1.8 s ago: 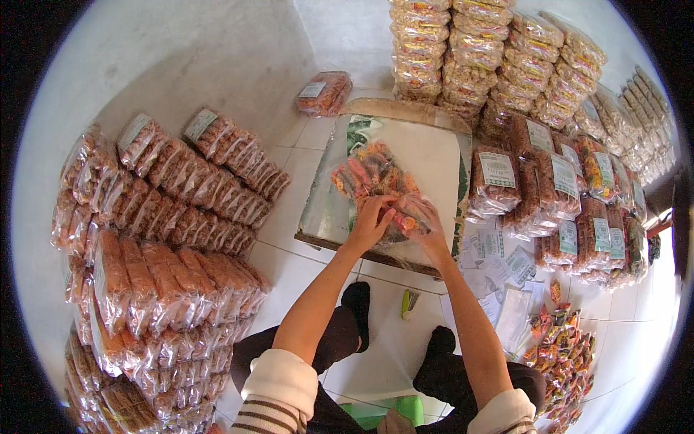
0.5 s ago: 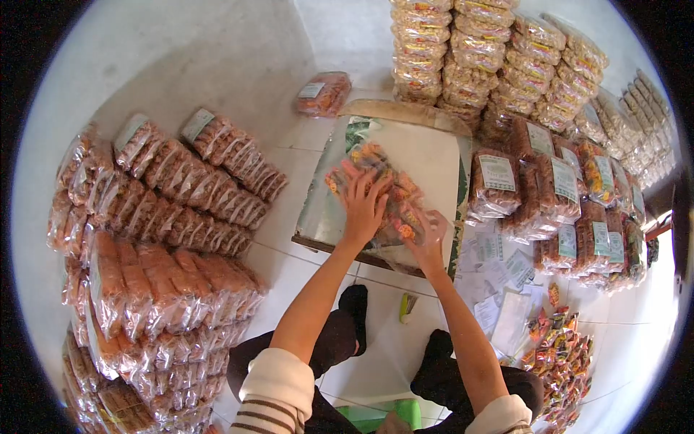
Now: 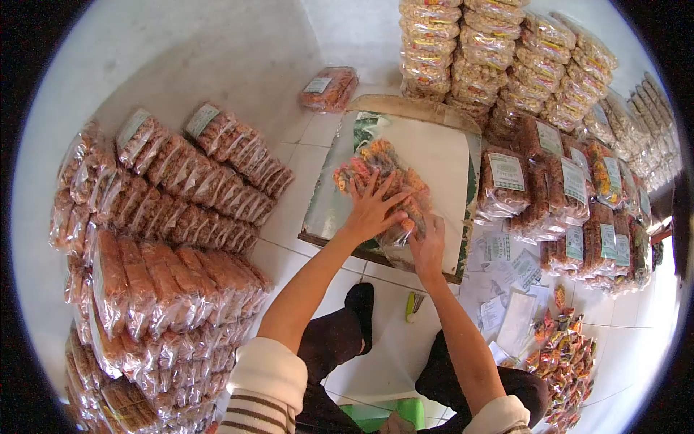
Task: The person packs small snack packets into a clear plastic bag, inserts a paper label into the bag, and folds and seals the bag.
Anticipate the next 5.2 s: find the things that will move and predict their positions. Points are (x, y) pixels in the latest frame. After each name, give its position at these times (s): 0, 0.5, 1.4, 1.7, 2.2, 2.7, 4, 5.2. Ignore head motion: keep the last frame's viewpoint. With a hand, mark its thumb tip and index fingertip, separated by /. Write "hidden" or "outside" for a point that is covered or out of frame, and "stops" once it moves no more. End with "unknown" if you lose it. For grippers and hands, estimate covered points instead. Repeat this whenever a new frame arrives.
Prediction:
left hand: (401, 208)/(408, 188) (420, 222)/(427, 195) (412, 202)/(413, 177) (411, 211)/(415, 188) (412, 215)/(420, 192) (412, 215)/(420, 192) (374, 227)/(360, 216) (371, 214)/(360, 206)
right hand: (408, 231)/(426, 208) (410, 232)/(427, 212) (404, 236)/(419, 215) (402, 230)/(412, 213) (425, 220)/(427, 213) (423, 212)/(431, 202) (391, 228)/(389, 211) (383, 233)/(389, 218)

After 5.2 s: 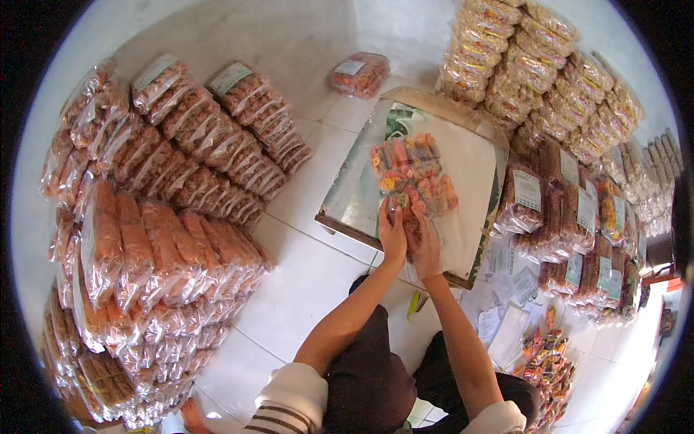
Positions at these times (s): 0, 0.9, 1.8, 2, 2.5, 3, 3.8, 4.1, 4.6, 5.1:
left hand: (399, 207)/(386, 197) (405, 210)/(394, 199) (397, 204)/(389, 197) (401, 207)/(391, 199) (398, 222)/(389, 229) (400, 234)/(399, 235) (422, 199)/(419, 170) (437, 197)/(436, 166) (451, 211)/(460, 193) (453, 213)/(461, 200)
right hand: (409, 229)/(417, 215) (405, 238)/(411, 222) (412, 235)/(417, 216) (409, 245)/(414, 221) (404, 235)/(412, 220) (402, 226)/(420, 228) (420, 226)/(428, 221) (438, 237)/(451, 230) (427, 237)/(438, 216) (411, 217)/(441, 195)

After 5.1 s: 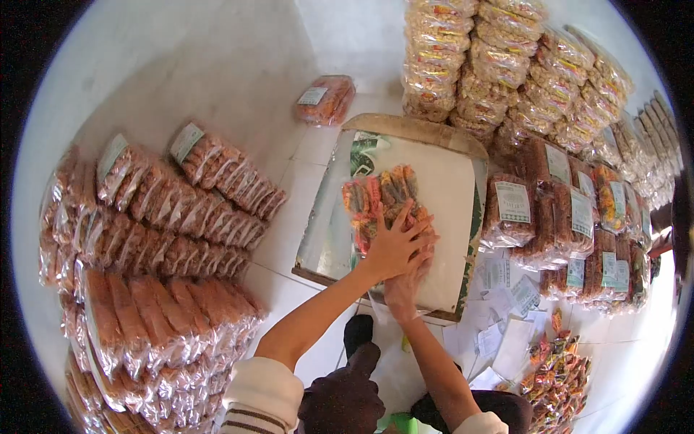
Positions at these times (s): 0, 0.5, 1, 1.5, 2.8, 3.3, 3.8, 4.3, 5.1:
small orange snack packet: hidden hidden hidden (496, 419) (554, 387) (479, 344) (404, 334) (416, 282) (402, 290)
left hand: (427, 252)/(435, 236) (430, 255)/(444, 238) (543, 430)/(554, 417) (511, 407)/(512, 400) (547, 407)/(562, 377) (412, 306)/(399, 276) (401, 306)/(397, 299) (397, 309)/(392, 300) (511, 392)/(516, 383)
right hand: (382, 262)/(410, 237) (413, 310)/(420, 288) (553, 431)/(560, 420) (500, 432)/(501, 428) (549, 412)/(583, 380) (495, 346)/(485, 332) (410, 341)/(409, 334) (410, 274)/(423, 271) (534, 406)/(538, 399)

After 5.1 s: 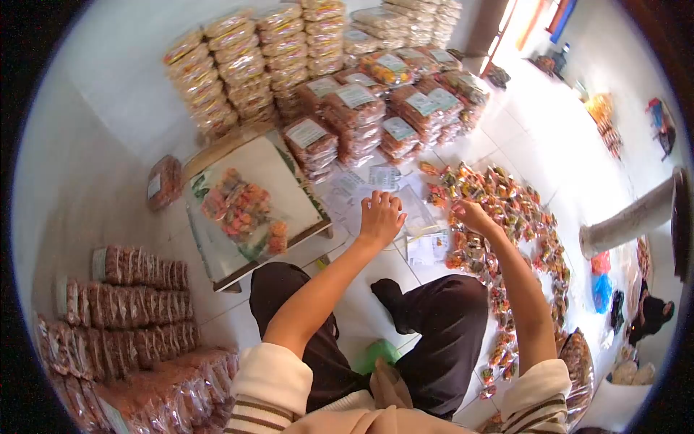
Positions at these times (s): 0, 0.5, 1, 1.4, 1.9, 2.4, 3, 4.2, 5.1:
white and green paper label: hidden hidden hidden (422, 241) (430, 211) (390, 188) (339, 236) (280, 236) (278, 241)
left hand: (403, 216)/(396, 207) (431, 250)/(431, 247) (436, 236)/(438, 229) (422, 235)/(423, 231) (428, 200)/(426, 198) (391, 170)/(381, 163) (283, 252)/(264, 236) (266, 261)/(260, 259) (246, 248)/(241, 247)
right hand: (453, 214)/(452, 208) (447, 257)/(445, 252) (439, 240)/(447, 235) (426, 241)/(430, 239) (441, 201)/(442, 199) (413, 163)/(409, 153) (340, 251)/(341, 243) (283, 248)/(283, 241) (272, 246)/(269, 236)

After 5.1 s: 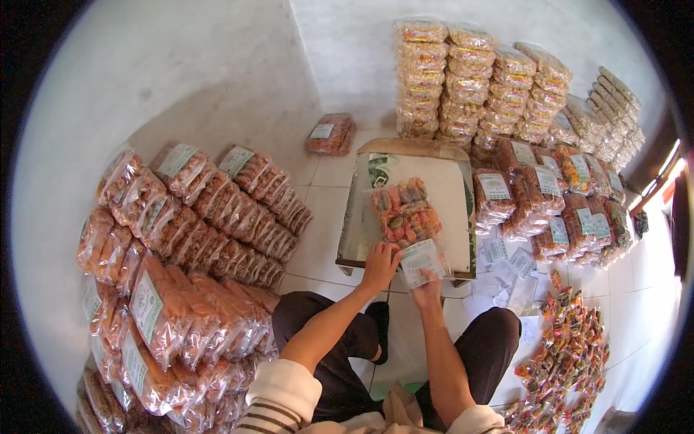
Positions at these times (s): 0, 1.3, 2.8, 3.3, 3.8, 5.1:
small orange snack packet: hidden hidden (404, 343) (404, 343) (409, 337) (435, 235)
white and green paper label: (422, 263) (420, 232) (414, 219) (413, 216) (413, 216) (411, 208)
left hand: (401, 253)/(395, 249) (403, 248)/(402, 232) (404, 214)/(401, 193) (401, 283)/(395, 280) (406, 335)/(401, 331) (402, 225)/(397, 218)
right hand: (423, 267)/(423, 255) (422, 249)/(422, 245) (407, 245)/(409, 221) (434, 316)/(437, 310) (411, 335)/(416, 334) (433, 248)/(435, 243)

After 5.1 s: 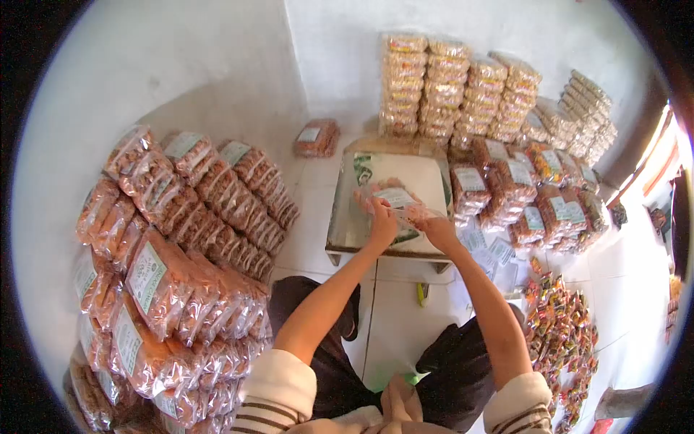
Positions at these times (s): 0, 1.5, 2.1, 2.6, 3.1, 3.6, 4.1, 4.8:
clear plastic bag of colorful snack packets: (391, 206) (420, 221) (415, 223) (416, 222) (418, 221) (418, 222) stops
small orange snack packet: (418, 215) (430, 196) hidden hidden hidden hidden hidden hidden
left hand: (387, 208)/(383, 201) (412, 221)/(394, 189) (402, 226)/(400, 195) (401, 226)/(398, 191) (402, 225)/(398, 189) (405, 223)/(391, 186) (412, 218)/(410, 195) (429, 207)/(427, 190)
right hand: (416, 226)/(418, 224) (438, 174)/(435, 170) (422, 194)/(423, 189) (417, 165)/(418, 162) (490, 177)/(491, 173) (433, 226)/(457, 186) (445, 223)/(462, 191) (442, 209)/(446, 197)

